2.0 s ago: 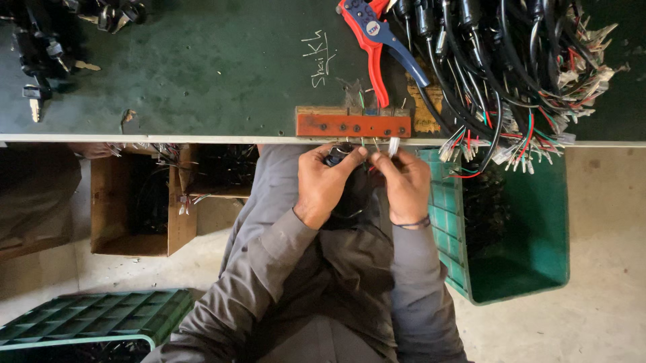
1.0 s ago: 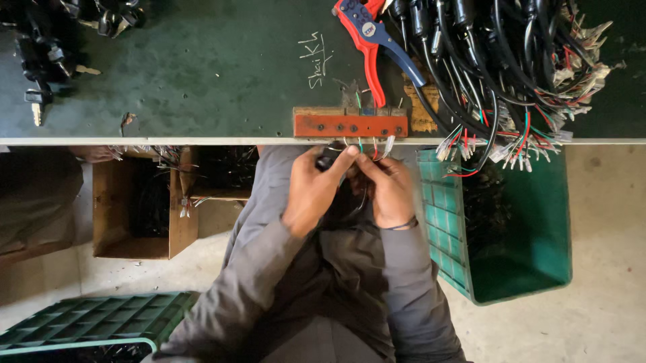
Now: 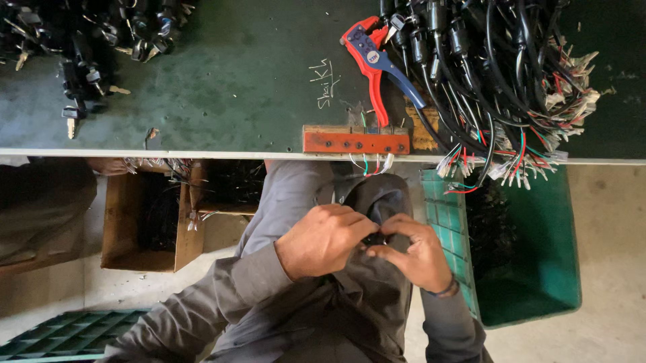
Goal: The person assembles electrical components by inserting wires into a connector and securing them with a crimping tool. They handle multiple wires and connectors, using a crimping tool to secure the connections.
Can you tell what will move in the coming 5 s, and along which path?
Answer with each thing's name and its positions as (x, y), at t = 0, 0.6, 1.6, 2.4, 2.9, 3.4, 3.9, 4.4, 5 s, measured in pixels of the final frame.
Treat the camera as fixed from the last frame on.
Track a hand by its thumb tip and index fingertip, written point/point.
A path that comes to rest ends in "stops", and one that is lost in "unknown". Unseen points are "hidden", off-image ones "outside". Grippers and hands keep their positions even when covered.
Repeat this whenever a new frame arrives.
black ignition switch with cable: (365, 236) (349, 218) (374, 247) (546, 55) hidden hidden hidden hidden hidden
pair of black-headed keys: (384, 239) (424, 240) (412, 242) hidden hidden hidden hidden hidden hidden
black ignition switch with cable: hidden hidden hidden hidden hidden hidden (386, 276) (341, 259) (322, 236)
left hand: (352, 246)/(367, 231) (348, 233)/(362, 207) (369, 264)/(383, 238) (277, 190)/(271, 178) unknown
right hand: (371, 251)/(380, 232) (416, 242)/(414, 226) (418, 230)/(412, 219) (549, 61)/(552, 44) (327, 266)/(320, 262) (363, 249)/(356, 242) (474, 253)/(455, 275) (477, 242)/(453, 256) (388, 236)/(378, 247)

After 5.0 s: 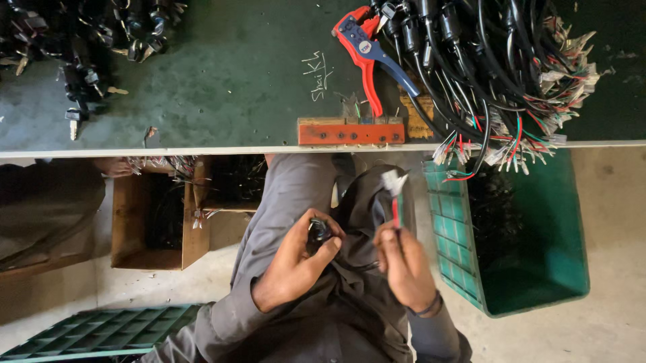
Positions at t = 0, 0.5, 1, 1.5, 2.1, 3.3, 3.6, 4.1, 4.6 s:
black ignition switch with cable: (321, 234) (320, 239) (332, 235) (339, 235) (337, 229) (333, 231) (335, 229) (339, 216) (341, 200)
left hand: (338, 241)/(334, 234) (335, 245)/(332, 238) (356, 234)/(356, 220) (369, 233)/(366, 219) (365, 231)/(372, 218) (362, 230)/(364, 221) (359, 227)/(359, 222) (364, 208)/(368, 206) (351, 174)/(354, 170)
right hand: (387, 233)/(378, 243) (381, 235)/(363, 240) (379, 238)/(387, 221) (378, 240)/(377, 234) (379, 238)/(375, 230) (379, 238)/(373, 230) (369, 242)/(371, 229) (370, 210)/(368, 209) (364, 169)/(373, 177)

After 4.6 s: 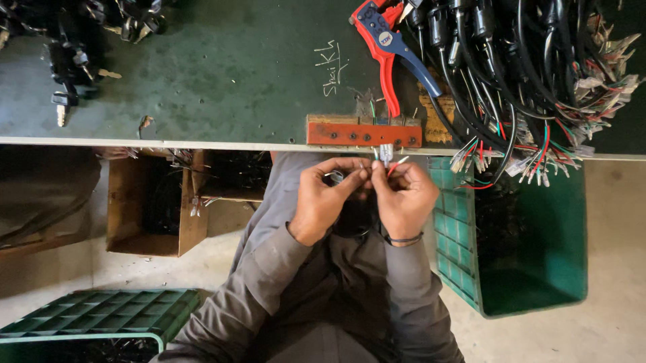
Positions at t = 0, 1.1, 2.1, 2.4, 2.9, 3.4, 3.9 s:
black ignition switch with cable: (351, 197) (356, 198) (356, 201) (361, 198) (362, 198) (359, 194) (355, 217)
left hand: (364, 170)/(367, 166) (370, 167)/(373, 179) (367, 163)/(373, 175) (368, 161)/(375, 169) (368, 160)/(374, 171) (366, 159)/(365, 166) (380, 271)/(397, 243)
right hand: (377, 165)/(386, 174) (387, 160)/(392, 156) (366, 148)/(379, 147) (403, 161)/(409, 158) (410, 157)/(409, 154) (373, 165)/(368, 163) (379, 161)/(371, 163)

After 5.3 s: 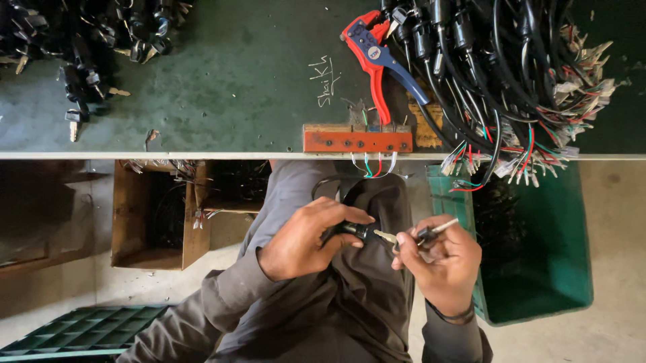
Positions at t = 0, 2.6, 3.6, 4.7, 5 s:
left hand: (357, 245)/(368, 221) (167, 17)/outside (363, 236)/(365, 222) (364, 229)/(363, 218) (366, 233)/(371, 225)
right hand: (403, 242)/(415, 235) (331, 255)/(326, 251) (362, 247)/(348, 246) (390, 231)/(387, 226) (383, 265)/(383, 240)

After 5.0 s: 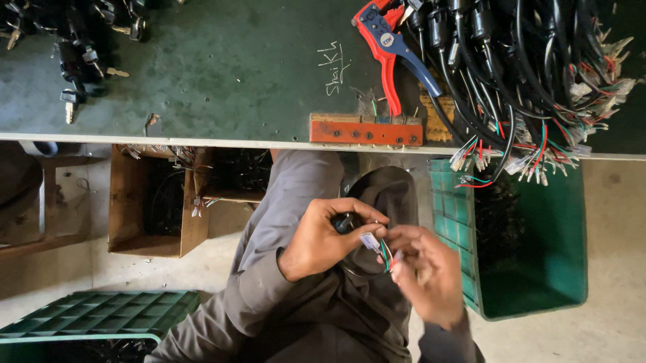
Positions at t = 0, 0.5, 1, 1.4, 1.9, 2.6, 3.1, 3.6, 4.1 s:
black ignition switch with cable: (348, 224) (357, 275) (346, 265) (345, 226) (352, 197) (351, 196) (357, 199) stops
left hand: (377, 227)/(382, 219) (392, 290)/(390, 284) (378, 271)/(377, 263) (374, 228)/(376, 221) (362, 172)/(363, 167) (360, 167)/(361, 169) (361, 165)/(366, 173) (368, 172)/(370, 179) (366, 169)/(371, 175)
right hand: (392, 260)/(393, 235) (401, 300)/(402, 288) (387, 279)/(387, 265) (390, 224)/(394, 225) (382, 166)/(392, 172) (376, 163)/(381, 162) (381, 169)/(389, 162) (389, 173)/(394, 176) (383, 161)/(388, 156)

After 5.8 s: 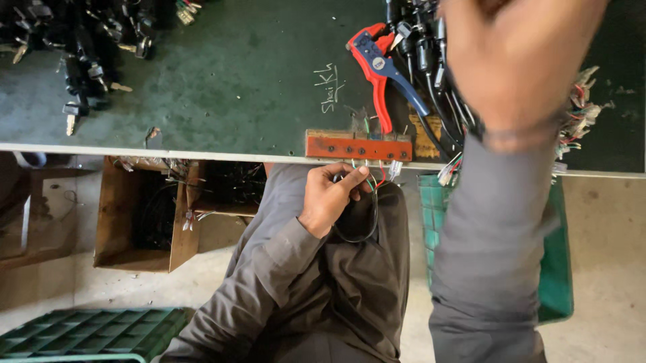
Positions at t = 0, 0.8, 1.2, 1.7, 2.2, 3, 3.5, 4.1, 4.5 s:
black ignition switch with cable: (355, 202) (357, 202) (357, 200) (357, 200) (370, 206) (366, 240) (363, 233) (365, 229) (361, 235)
pair of black-headed keys: hidden hidden hidden hidden hidden (380, 250) (375, 254) (550, 301) (417, 251)
left hand: (364, 169)/(364, 181) (365, 170)/(366, 181) (364, 171)/(363, 180) (365, 171)/(363, 179) (373, 229)/(376, 201) (366, 259)/(374, 231) (366, 258)/(381, 227) (376, 252)/(388, 228) (359, 245)/(382, 225)
right hand: outside (397, 175)/(394, 178) (384, 172)/(382, 168) (383, 170)/(378, 168) (369, 171)/(362, 177) (386, 252)/(388, 250) (379, 265)/(380, 245) (550, 290)/(535, 287) (413, 250)/(420, 238)

